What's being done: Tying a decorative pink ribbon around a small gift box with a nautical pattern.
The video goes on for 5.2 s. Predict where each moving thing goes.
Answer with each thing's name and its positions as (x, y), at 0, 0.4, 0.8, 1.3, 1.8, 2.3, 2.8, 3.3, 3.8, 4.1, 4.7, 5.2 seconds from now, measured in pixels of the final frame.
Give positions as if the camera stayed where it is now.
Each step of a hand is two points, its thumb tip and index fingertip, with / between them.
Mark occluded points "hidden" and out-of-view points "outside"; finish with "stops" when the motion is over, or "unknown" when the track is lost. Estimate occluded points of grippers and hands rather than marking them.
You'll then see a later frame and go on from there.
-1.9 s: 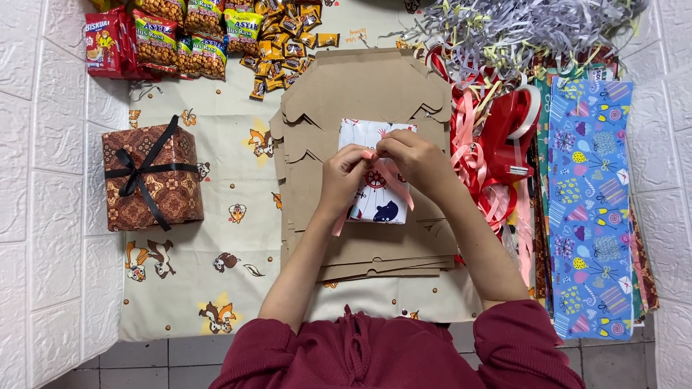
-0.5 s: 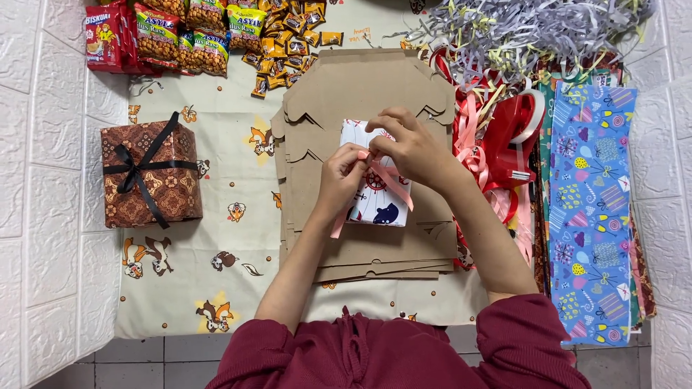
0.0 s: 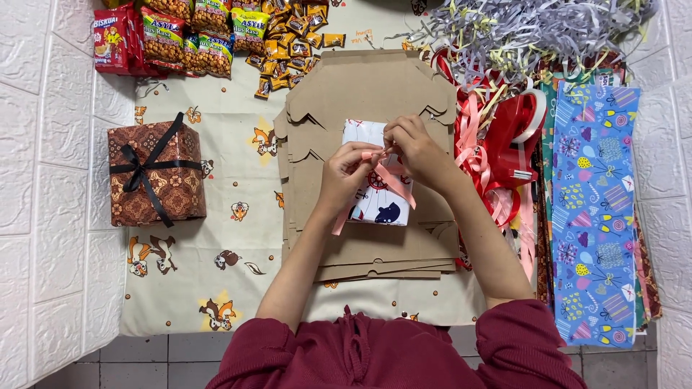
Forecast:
left hand: (380, 157)/(383, 156) (376, 154)/(377, 147) (374, 156)/(377, 152) (375, 156)/(378, 153) (375, 154)/(376, 149) (379, 156)/(378, 150) (373, 153)/(371, 147) stops
right hand: (381, 147)/(390, 151) (373, 169)/(387, 135) (374, 167)/(385, 139) (378, 163)/(388, 146) (377, 163)/(376, 153) (380, 166)/(383, 168) (368, 171)/(368, 169) (366, 166)/(369, 150) (366, 164)/(374, 155) (371, 175)/(385, 175) (371, 171)/(381, 169) (389, 151)/(390, 150)

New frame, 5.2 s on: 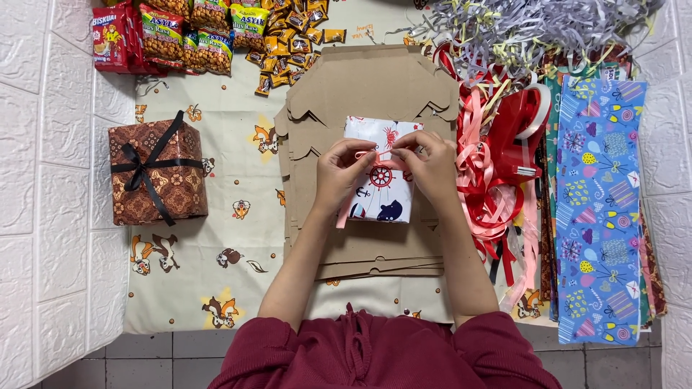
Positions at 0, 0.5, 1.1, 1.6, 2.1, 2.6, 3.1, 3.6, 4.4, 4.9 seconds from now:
left hand: (377, 155)/(374, 144) (376, 153)/(368, 134) (374, 151)/(361, 132) (379, 152)/(369, 140) (377, 154)/(368, 143) (373, 148)/(372, 145) (377, 156)/(378, 153) (376, 162)/(379, 158) (381, 188)/(377, 191) (380, 193)/(382, 190)
right hand: (392, 148)/(394, 148) (392, 145)/(378, 137) (375, 154)/(377, 150) (374, 152)/(380, 154) (378, 153)/(385, 160) (376, 157)/(382, 158) (378, 155)/(379, 149) (382, 142)/(386, 140) stops

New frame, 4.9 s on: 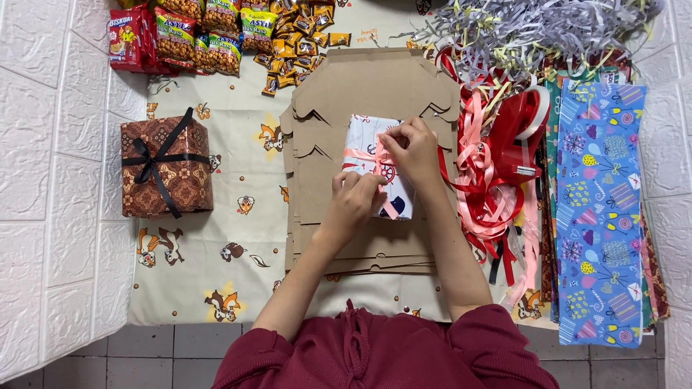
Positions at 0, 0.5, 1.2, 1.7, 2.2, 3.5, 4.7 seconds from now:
left hand: (381, 189)/(383, 186) (376, 192)/(368, 186) (386, 197)/(395, 193) (383, 196)/(374, 170) (368, 187)/(370, 183) (377, 150)/(373, 148) (375, 149)/(371, 147)
right hand: (381, 136)/(385, 136) (419, 151)/(418, 146) (396, 169)/(395, 161) (386, 190)/(384, 176) (410, 184)/(401, 187) (402, 165)/(392, 146) (380, 140)/(386, 146)

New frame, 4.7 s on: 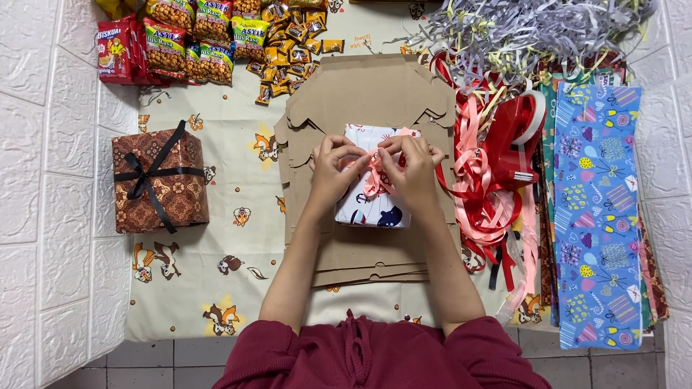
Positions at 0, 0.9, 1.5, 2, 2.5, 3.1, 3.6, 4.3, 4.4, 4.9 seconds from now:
left hand: (371, 159)/(367, 156) (372, 160)/(371, 152) (368, 167)/(366, 148) (370, 154)/(366, 154) (373, 155)/(371, 150) (360, 157)/(358, 148) (372, 198)/(369, 186) (367, 185)/(367, 174) (366, 182)/(366, 172) (363, 178)/(358, 178)
right hand: (376, 150)/(383, 156) (370, 159)/(377, 135) (373, 151)/(376, 130) (375, 150)/(379, 131) (374, 154)/(377, 129) (386, 155)/(385, 143) (388, 189)/(383, 181) (378, 178)/(379, 178) stops

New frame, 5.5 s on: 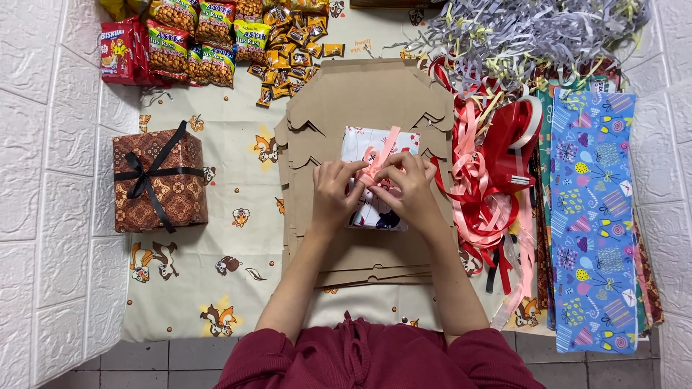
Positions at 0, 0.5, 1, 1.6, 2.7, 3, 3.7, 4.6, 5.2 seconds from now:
left hand: (364, 178)/(366, 168) (361, 187)/(366, 179) (369, 191)/(366, 180) (365, 193)/(363, 187) (365, 183)/(357, 181) (367, 183)/(357, 182) (380, 195)/(362, 190) (367, 183)/(360, 186) (374, 184)/(365, 190)
right hand: (370, 188)/(378, 183) (374, 183)/(382, 179) (377, 181)/(382, 177) (380, 194)/(381, 187) (385, 177)/(385, 175) (384, 184)/(388, 177) (384, 183)/(376, 167) stops

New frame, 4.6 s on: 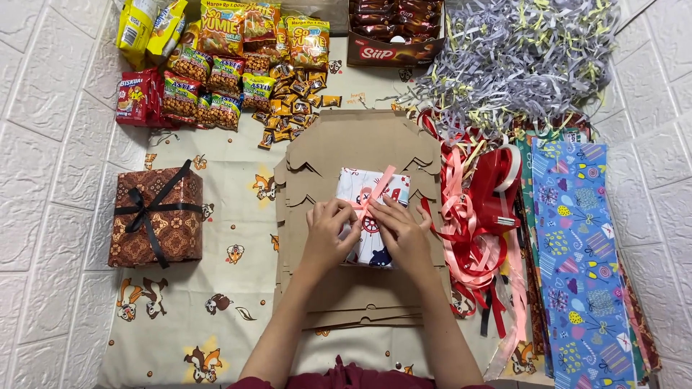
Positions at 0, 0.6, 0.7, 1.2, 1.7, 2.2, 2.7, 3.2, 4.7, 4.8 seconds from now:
left hand: (361, 224)/(354, 227) (368, 226)/(359, 231) (369, 227)/(358, 233) (363, 225)/(354, 232) (352, 221)/(346, 225) (359, 222)/(357, 221) (344, 214)/(327, 196) (350, 215)/(332, 195) (363, 215)/(352, 213) (365, 219)/(351, 215)
right hand: (377, 223)/(367, 210) (378, 223)/(368, 211) (378, 223)/(367, 211) (378, 223)/(367, 211) (377, 223)/(367, 211) (375, 224)/(366, 210) (390, 223)/(422, 197) (386, 212)/(415, 184) (374, 216)/(380, 217) (368, 214)/(375, 216)

